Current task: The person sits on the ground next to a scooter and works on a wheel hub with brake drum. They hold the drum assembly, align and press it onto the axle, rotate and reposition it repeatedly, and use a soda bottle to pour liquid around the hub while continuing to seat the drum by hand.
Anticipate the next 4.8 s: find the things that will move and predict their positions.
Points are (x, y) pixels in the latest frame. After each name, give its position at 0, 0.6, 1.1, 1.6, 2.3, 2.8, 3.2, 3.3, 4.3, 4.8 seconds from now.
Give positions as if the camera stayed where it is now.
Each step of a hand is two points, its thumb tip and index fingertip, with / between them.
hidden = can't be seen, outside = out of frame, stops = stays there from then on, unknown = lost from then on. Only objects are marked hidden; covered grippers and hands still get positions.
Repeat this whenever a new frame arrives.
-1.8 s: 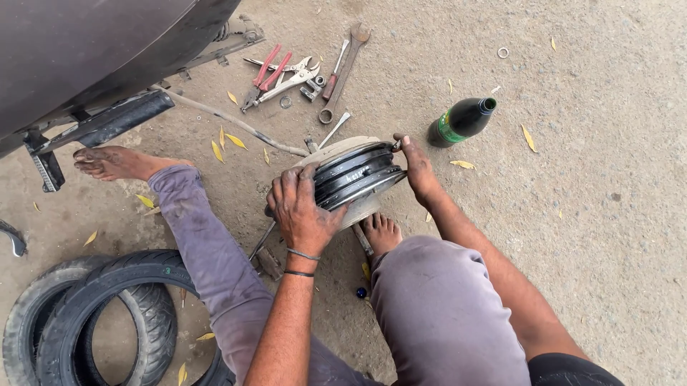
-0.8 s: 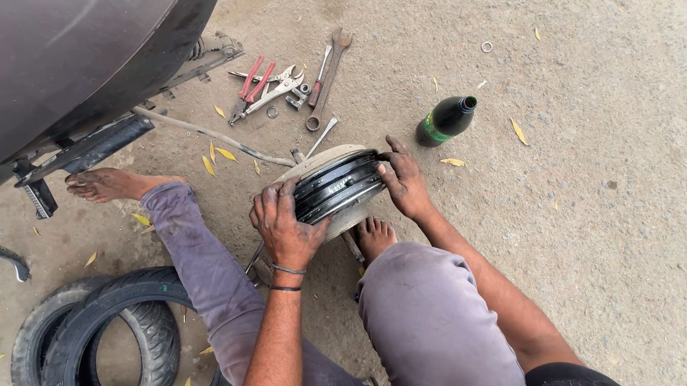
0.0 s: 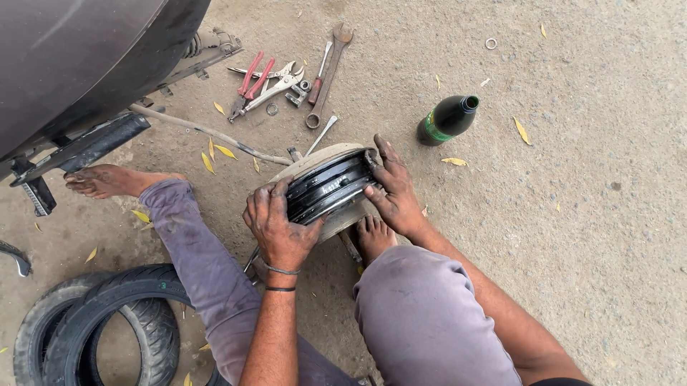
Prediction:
metal wheel hub with black rim: (327, 189) (298, 192) (295, 200) (296, 198) (304, 201) (329, 209) (332, 212) (335, 212) (327, 171) (323, 166)
green soda bottle: (447, 120) (447, 120) (447, 120) (447, 120) (447, 120) (451, 135) (489, 168) (500, 190) (466, 154) (472, 147)
left hand: (325, 212)/(289, 177) (306, 204)/(263, 153) (315, 210)/(261, 155) (314, 212)/(257, 157) (310, 220)/(265, 166) (312, 236)/(278, 185) (314, 247)/(282, 196) (315, 246)/(285, 197) (326, 187)/(277, 147) (335, 192)/(267, 147)
right hand: (365, 185)/(367, 164) (315, 209)/(312, 170) (305, 221)/(303, 181) (309, 221)/(306, 184) (326, 211)/(323, 181) (469, 124)/(489, 112) (541, 179)/(529, 190) (551, 209)/(535, 217) (490, 144)/(508, 138) (364, 172)/(341, 134)

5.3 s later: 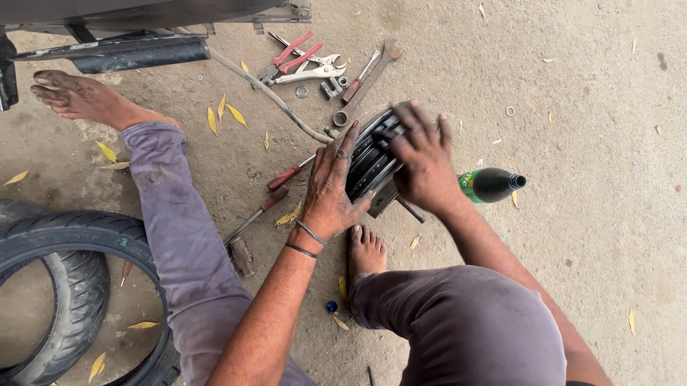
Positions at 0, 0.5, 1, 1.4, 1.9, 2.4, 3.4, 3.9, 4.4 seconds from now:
metal wheel hub with black rim: (370, 163) (373, 162) (377, 159) (381, 160) (376, 163) (385, 161) (342, 166) (340, 187) (338, 186)
left hand: (372, 193)/(351, 125) (371, 198)/(357, 127) (370, 199)/(356, 129) (371, 199)/(361, 133) (371, 200)/(363, 133) (369, 198)/(363, 135) (320, 218)/(288, 170) (348, 210)/(303, 176) (337, 204)/(295, 168)
right hand: (402, 167)/(379, 130) (399, 168)/(371, 143) (411, 156)/(397, 128) (411, 169)/(396, 124) (412, 159)/(384, 128) (415, 155)/(404, 109) (357, 171)/(359, 108) (356, 194)/(352, 142) (348, 169)/(356, 122)

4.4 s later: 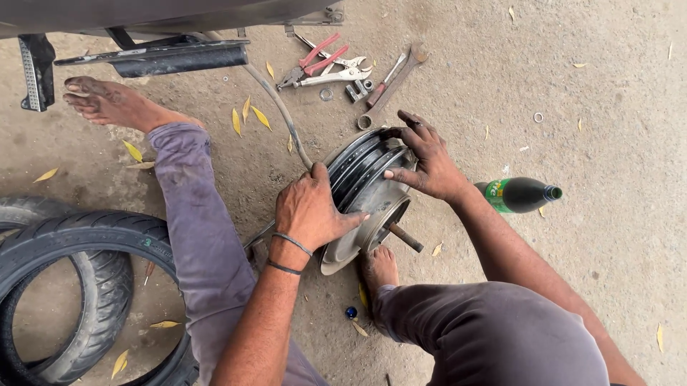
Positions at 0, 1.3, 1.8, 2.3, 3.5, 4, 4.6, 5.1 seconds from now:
metal wheel hub with black rim: (363, 196) (372, 204) (386, 208) (366, 204) (365, 197) (363, 201) (342, 198) (338, 199)
green soda bottle: (515, 195) (524, 213) (506, 199) (509, 192) stops
left hand: (362, 215)/(319, 176) (358, 215)/(314, 187) (379, 215)/(337, 203) (334, 183)/(336, 162) (334, 189)/(323, 146) (339, 195)/(329, 149) (302, 170)/(311, 136) (299, 161)/(305, 130)
right hand: (375, 180)/(383, 130) (562, 224)/(565, 235) (531, 206)/(550, 204) (396, 207)/(401, 167) (383, 183)/(384, 156) (397, 183)/(395, 150) (348, 207)/(351, 166) (336, 229)/(331, 183)

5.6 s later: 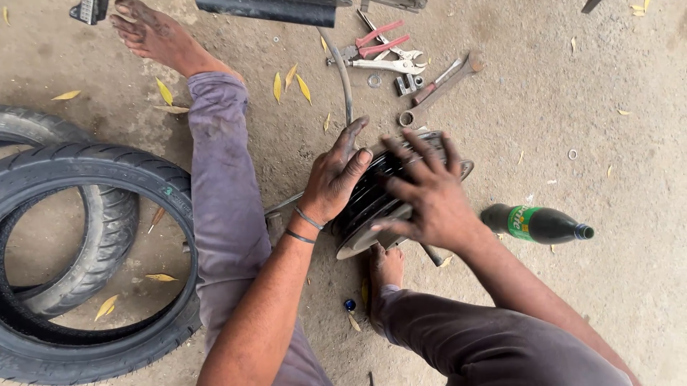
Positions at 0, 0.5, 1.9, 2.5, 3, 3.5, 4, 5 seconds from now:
metal wheel hub with black rim: (386, 195) (391, 192) (392, 200) (407, 181) (377, 209) (366, 195) (359, 197) (355, 196)
left hand: (365, 153)/(363, 119) (364, 150)/(361, 115) (377, 167)/(351, 129) (378, 229)/(342, 170) (366, 235)/(330, 175) (362, 206)/(316, 157) (354, 200)/(308, 153) (347, 195)/(307, 157)
right hand: (375, 223)/(381, 172) (410, 191)/(413, 161) (395, 224)/(391, 174) (422, 188)/(441, 143) (408, 222)/(405, 160) (399, 151)/(401, 129) (402, 145)/(395, 134) (361, 173)/(368, 134)

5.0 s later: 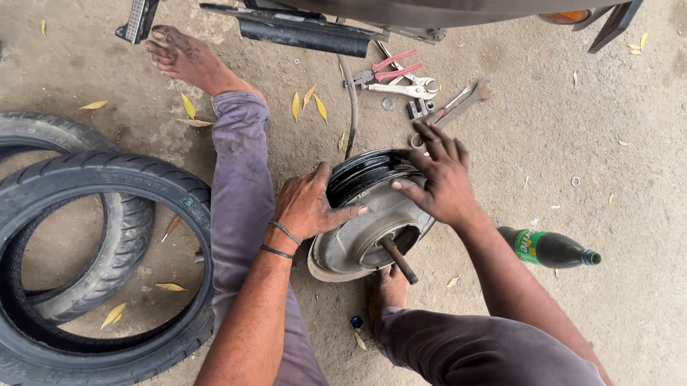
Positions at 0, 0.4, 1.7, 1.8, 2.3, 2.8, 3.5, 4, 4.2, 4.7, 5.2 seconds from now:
left hand: (364, 213)/(325, 174) (359, 217)/(328, 156) (355, 211)/(327, 151) (352, 213)/(326, 150) (358, 211)/(325, 153) (358, 210)/(326, 152) (354, 208)/(323, 151) (355, 211)/(320, 148) (355, 214)/(318, 147) (355, 210)/(306, 144) (356, 211)/(307, 144)
right hand: (380, 193)/(387, 155) (374, 200)/(373, 165) (348, 217)/(359, 180) (346, 217)/(351, 174) (352, 218)/(355, 177) (352, 212)/(358, 175) (358, 203)/(362, 168) (353, 215)/(360, 169) (348, 222)/(358, 183) (344, 217)/(341, 170) (339, 231)/(342, 184)

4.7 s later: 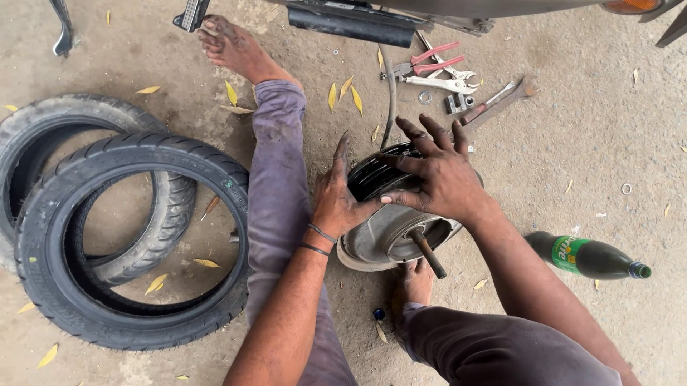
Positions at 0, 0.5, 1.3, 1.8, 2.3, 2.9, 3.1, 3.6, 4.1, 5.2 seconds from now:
metal wheel hub with black rim: (395, 209) (400, 210) (417, 200) (423, 191) (403, 218) (395, 215) (396, 215) (400, 214) (395, 210) (392, 207)
green soda bottle: (585, 257) (585, 257) (585, 257) (585, 257) (585, 257) (580, 262) (570, 306) (587, 240) (582, 234) (581, 232)
left hand: (387, 201)/(342, 133) (388, 203)/(344, 134) (376, 198)/(344, 187) (402, 184)/(366, 175) (392, 199)/(363, 175) (379, 196)/(346, 172) (381, 194)/(347, 171) (388, 195)/(354, 171) (371, 161)/(352, 169) (369, 161)/(360, 137)
right hand: (376, 208)/(376, 160) (370, 221)/(375, 175) (412, 170)/(419, 136) (458, 140)/(455, 125) (469, 204)/(479, 181) (621, 274)/(627, 284) (616, 352)/(594, 348) (615, 244)/(629, 247) (625, 242)/(659, 246) (427, 176)/(438, 138)

